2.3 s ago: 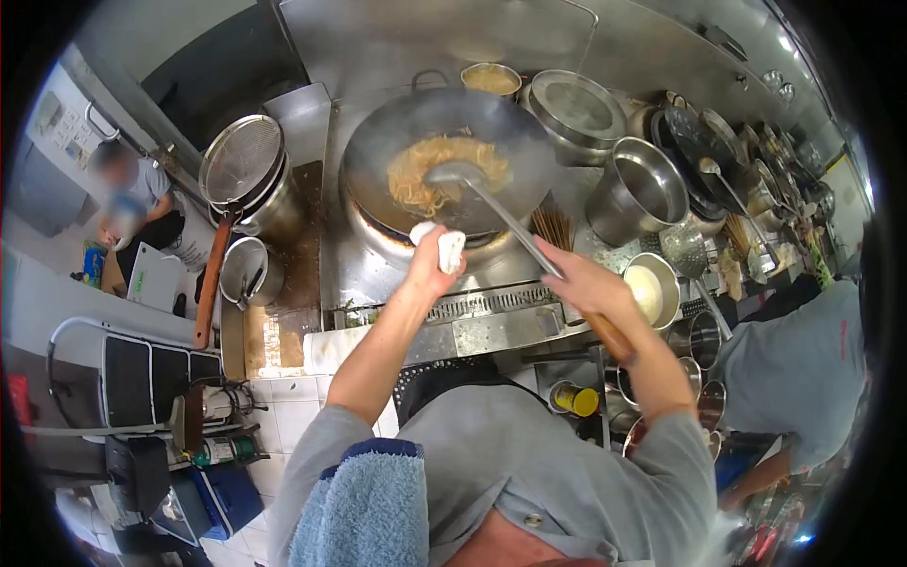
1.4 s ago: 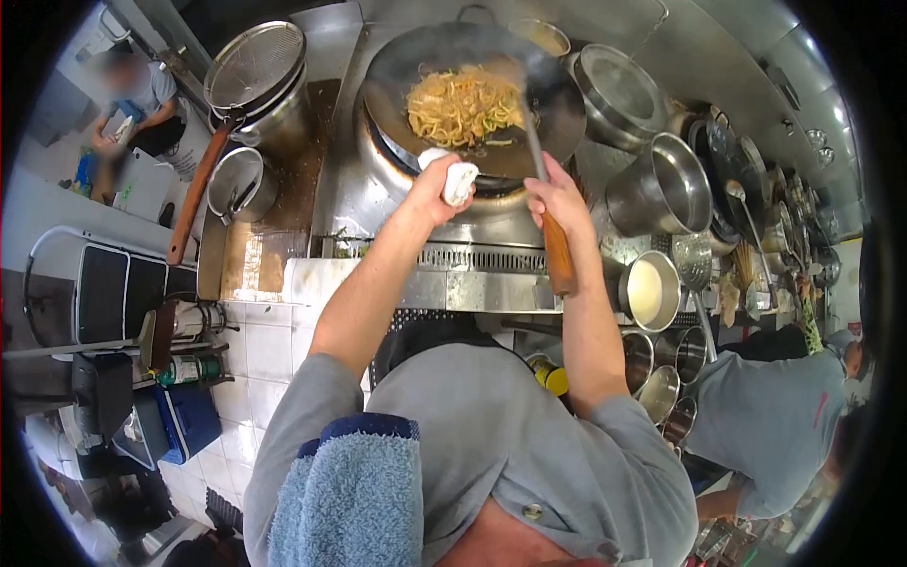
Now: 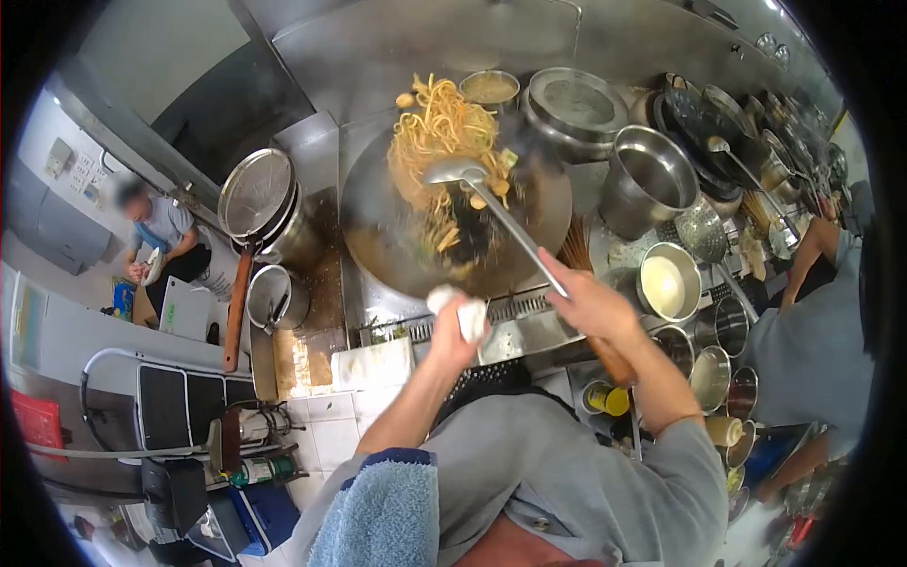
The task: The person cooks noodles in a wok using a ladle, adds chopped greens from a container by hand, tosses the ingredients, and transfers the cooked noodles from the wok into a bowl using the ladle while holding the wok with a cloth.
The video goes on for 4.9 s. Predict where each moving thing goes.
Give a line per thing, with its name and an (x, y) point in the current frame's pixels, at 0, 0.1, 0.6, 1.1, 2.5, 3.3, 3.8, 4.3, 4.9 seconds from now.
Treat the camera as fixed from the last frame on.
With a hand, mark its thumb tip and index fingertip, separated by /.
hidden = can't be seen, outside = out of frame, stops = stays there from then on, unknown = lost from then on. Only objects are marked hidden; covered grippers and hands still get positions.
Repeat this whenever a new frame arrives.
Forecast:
large black wok: (456, 210) (451, 188) (450, 200) (446, 183) (456, 191) (436, 198) (447, 220) (450, 227) (465, 223)
metal ladle with wooden handle: (530, 248) (540, 264) (546, 263) (527, 240) (546, 283) (565, 275) (477, 325) (507, 273) (530, 239)
white cloth: (463, 312) (448, 277) (456, 287) (452, 249) (448, 280) (417, 306) (422, 309) (438, 324) (434, 325)
stir-fried noodles with vegetables: (445, 149) (447, 167) (445, 169) (439, 192) (454, 196) (429, 208) (427, 243) (431, 240) (445, 220)
left hand: (460, 283)/(461, 286) (448, 261)/(451, 267) (451, 271)/(455, 274) (447, 230)/(454, 232) (448, 261)/(451, 266) (424, 293)/(423, 294) (431, 294)/(430, 293) (445, 309)/(443, 312) (443, 311)/(449, 318)
right hand: (553, 296)/(545, 245) (571, 312)/(559, 260) (569, 306)/(561, 257) (516, 250)/(517, 219) (579, 334)/(566, 283) (557, 338)/(580, 291) (477, 296)/(481, 313) (501, 254)/(505, 269) (533, 232)/(529, 239)

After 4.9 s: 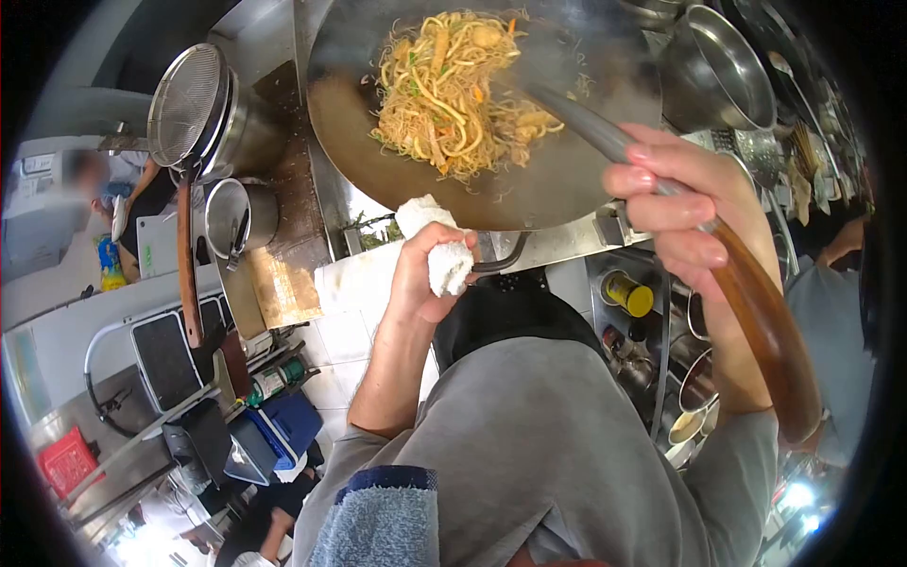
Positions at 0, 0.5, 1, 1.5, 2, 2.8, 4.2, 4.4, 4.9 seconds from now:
large black wok: (482, 92) (484, 92) (487, 94) (485, 92) (481, 53) (450, 38) (473, 58) (477, 68) (571, 248)
metal ladle with wooden handle: (631, 156) (597, 179) (633, 184) (667, 187) (652, 247) (715, 183) (600, 216) (593, 242) (514, 485)
white cloth: (441, 252) (452, 251) (452, 250) (455, 253) (480, 214) (452, 226) (481, 245) (437, 245) (397, 344)
stir-fried noodles with vegetables: (453, 94) (461, 105) (463, 110) (462, 102) (462, 60) (435, 47) (460, 77) (454, 82) (560, 230)
left hand: (452, 231)/(461, 239) (462, 230)/(469, 235) (462, 233)/(464, 238) (462, 233)/(468, 239) (481, 180)/(484, 181) (459, 200)/(466, 205) (494, 230)/(497, 216) (454, 238)/(458, 227) (409, 354)/(422, 350)
right hand: (640, 145)/(628, 155) (630, 256)/(616, 183) (680, 314)/(677, 216) (699, 315)/(704, 221) (682, 327)/(677, 241) (696, 291)/(719, 193) (632, 255)/(600, 219) (611, 287)/(593, 231) (492, 541)/(521, 495)

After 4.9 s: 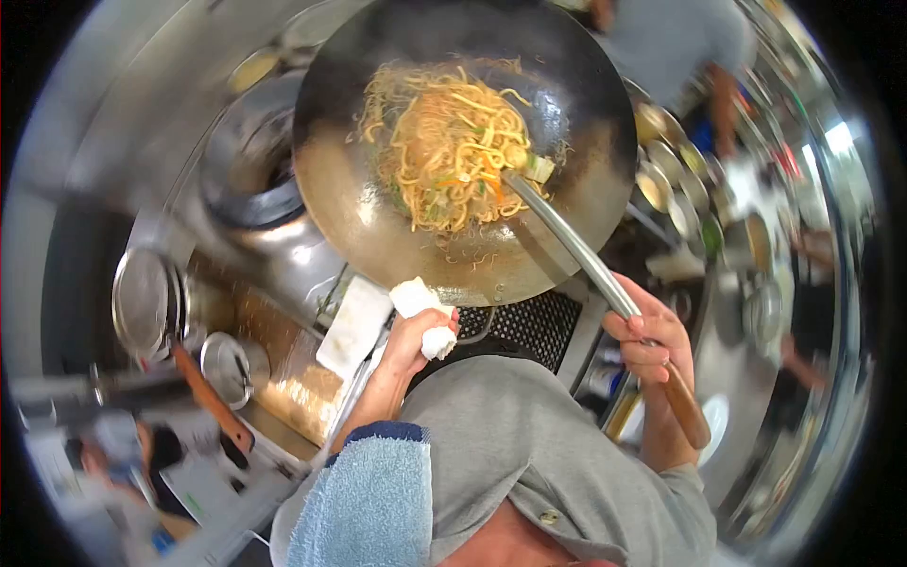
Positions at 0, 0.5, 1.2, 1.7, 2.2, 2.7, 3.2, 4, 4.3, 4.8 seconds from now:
large black wok: (465, 145) (612, 332) (734, 354) (743, 340) (742, 347) (742, 344) (748, 352) (745, 364) (743, 372) (738, 359)
metal ladle with wooden handle: (588, 264) (572, 500) (708, 522) (666, 517) (655, 500) (659, 494) (716, 420) (694, 449) (684, 443) (673, 500)
white cloth: (428, 318) (468, 390) (660, 397) (673, 377) (674, 385) (672, 383) (677, 392) (677, 397) (679, 399) (674, 384)
stir-fried noodles with vegetables: (453, 149) (618, 375) (753, 452) (734, 463) (720, 457) stops
left hand: (442, 314)/(450, 307) (479, 388)/(482, 393) (665, 401)/(666, 396) (678, 381)/(681, 375) (680, 388)/(680, 383) (678, 387)/(679, 382) (683, 396)/(683, 393) (683, 401)/(683, 399) (683, 405)/(684, 401) (678, 389)/(680, 382)
right hand: (637, 321)/(605, 273) (557, 524)/(573, 480) (705, 542)/(705, 537) (649, 537)/(662, 519) (628, 520)/(650, 508) (624, 515)/(647, 510) (693, 442)/(711, 431) (668, 487)/(688, 471) (659, 479)/(679, 466) (648, 540)/(664, 527)

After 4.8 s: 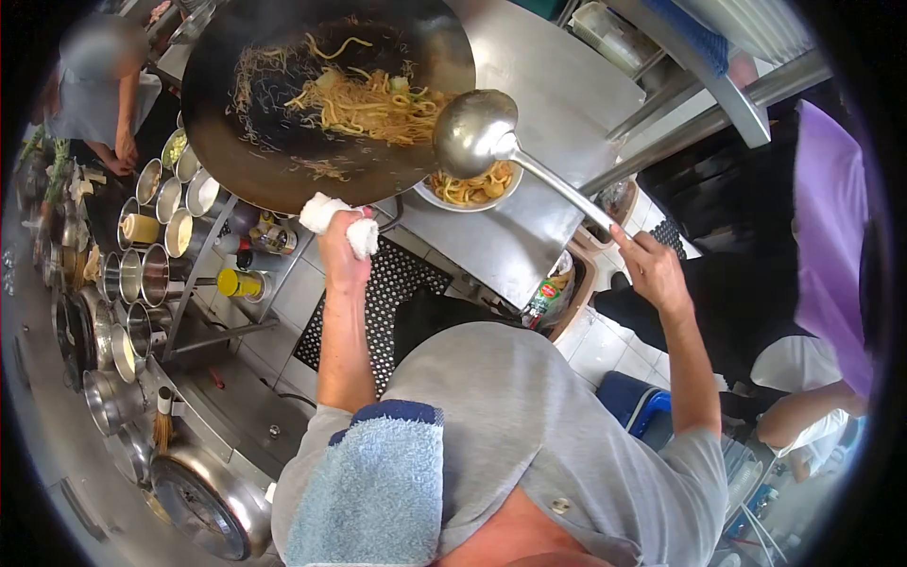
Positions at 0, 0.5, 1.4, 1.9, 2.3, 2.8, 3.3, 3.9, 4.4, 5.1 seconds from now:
large black wok: (329, 96) (312, 103) (317, 78) (314, 71) (316, 68) (311, 70) (301, 72) (301, 80) (311, 81) (316, 87)
metal ladle with wooden handle: (574, 198) (478, 138) (470, 176) (554, 212) (516, 176) (551, 223) (423, 146) (478, 164) (496, 129) (490, 198)
white cloth: (344, 224) (342, 233) (348, 206) (344, 204) (344, 208) (337, 197) (339, 212) (340, 226) (343, 228) (343, 235)
left hand: (354, 215)/(347, 210) (353, 220)/(347, 214) (359, 193)/(350, 192) (357, 195)/(346, 190) (355, 198)/(348, 192) (348, 189)/(341, 187) (349, 204)/(346, 199) (353, 214)/(349, 208) (355, 217)/(349, 211) (356, 225)/(353, 219)
right hand: (629, 254)/(614, 227) (517, 201)/(509, 164) (509, 230)/(501, 193) (596, 280)/(591, 254) (546, 233)/(543, 197) (582, 289)/(581, 262) (472, 203)/(461, 167) (523, 218)/(508, 184) (545, 192)/(532, 157) (555, 248)/(540, 222)

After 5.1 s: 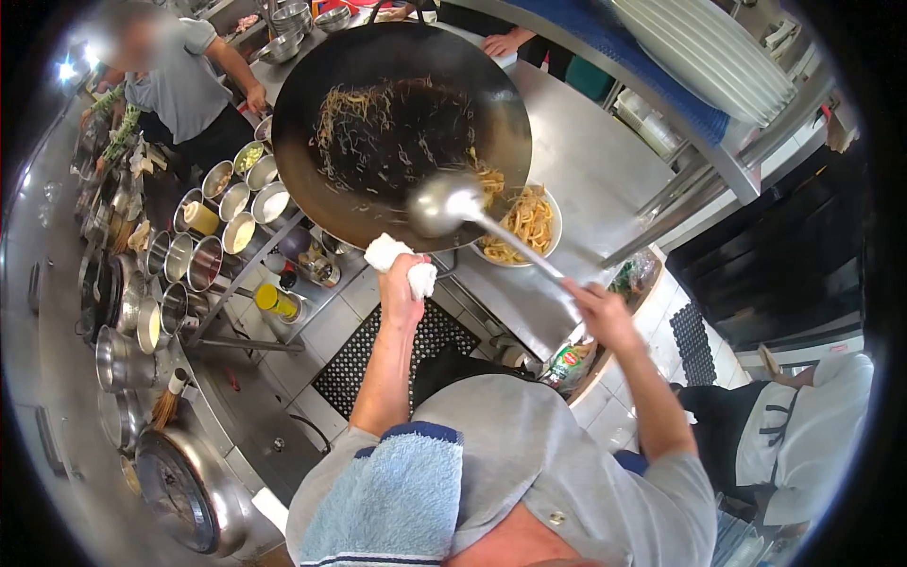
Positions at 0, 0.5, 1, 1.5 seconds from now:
metal ladle with wooden handle: (527, 255) (544, 267) (578, 245) (581, 281)
right hand: (578, 304)/(567, 279) (584, 314)/(577, 289) (623, 301)/(614, 275) (608, 335)/(608, 308)

